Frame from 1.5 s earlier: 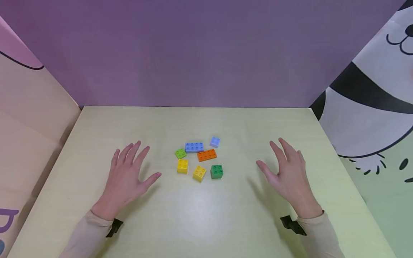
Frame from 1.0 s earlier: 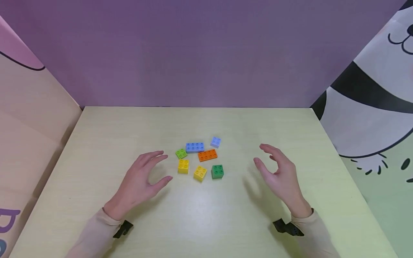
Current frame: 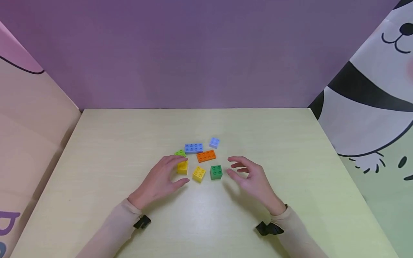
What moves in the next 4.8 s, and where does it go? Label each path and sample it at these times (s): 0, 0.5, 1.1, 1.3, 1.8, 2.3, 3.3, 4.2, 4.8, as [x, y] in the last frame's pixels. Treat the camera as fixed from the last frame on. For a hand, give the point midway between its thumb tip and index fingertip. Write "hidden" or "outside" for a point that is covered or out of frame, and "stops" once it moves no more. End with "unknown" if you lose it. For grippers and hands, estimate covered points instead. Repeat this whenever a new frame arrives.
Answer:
dark green square brick: [216, 172] [216, 172] [215, 173] [215, 173] [214, 170] [213, 167] [202, 168] stops
left hand: [196, 168] [202, 168] [205, 170] [206, 171] [207, 170] [207, 171] [207, 172] [207, 175] [195, 170]
right hand: [234, 164] [226, 169] [224, 170] [224, 171] [224, 167] [222, 165] [211, 166] [208, 169] [208, 169]

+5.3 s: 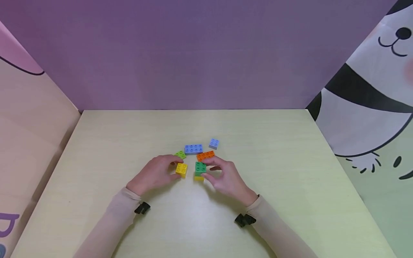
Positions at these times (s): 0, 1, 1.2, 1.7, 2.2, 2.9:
yellow square brick: [181, 170] [181, 165] [181, 163] [185, 160] [193, 161] [200, 165]
left hand: [191, 168] [189, 164] [189, 162] [193, 160] [200, 161] [207, 165]

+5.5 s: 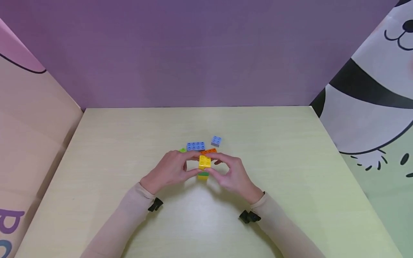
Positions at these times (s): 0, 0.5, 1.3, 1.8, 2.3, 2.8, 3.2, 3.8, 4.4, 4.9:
orange rectangular brick: [208, 152] [208, 152] [208, 152] [208, 152] [208, 152] [206, 153] [205, 151] [202, 151] [198, 149] [195, 152]
left hand: [210, 163] [209, 165] [209, 155] [212, 153] [215, 153] [215, 153] [213, 153] [209, 153] [206, 151] [204, 155]

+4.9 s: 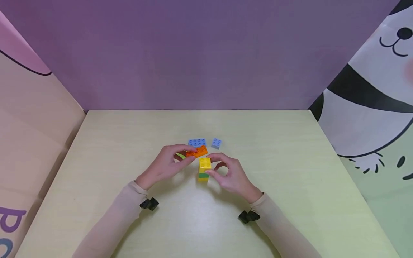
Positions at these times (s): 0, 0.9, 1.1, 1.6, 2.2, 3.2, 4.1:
orange rectangular brick: [197, 152] [197, 157] [199, 158] [200, 161] stops
left hand: [204, 155] [206, 159] [207, 161] [210, 164] stops

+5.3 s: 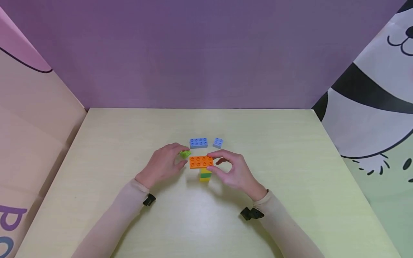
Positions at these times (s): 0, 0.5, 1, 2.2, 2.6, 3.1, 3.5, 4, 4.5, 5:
left hand: [197, 155] [197, 150] [197, 151] [196, 151] [194, 151] [193, 152] [190, 149] [196, 151] [198, 159] [196, 160]

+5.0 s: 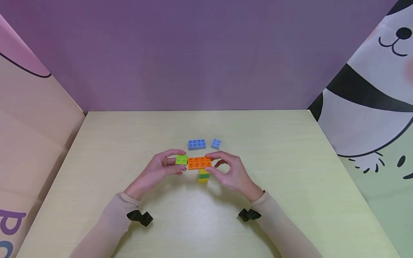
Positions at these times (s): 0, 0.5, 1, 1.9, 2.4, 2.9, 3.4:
left hand: [194, 160] [196, 160] [198, 164] stops
right hand: [214, 163] [214, 163] [215, 163] [214, 163] [214, 164] [216, 160] [218, 145]

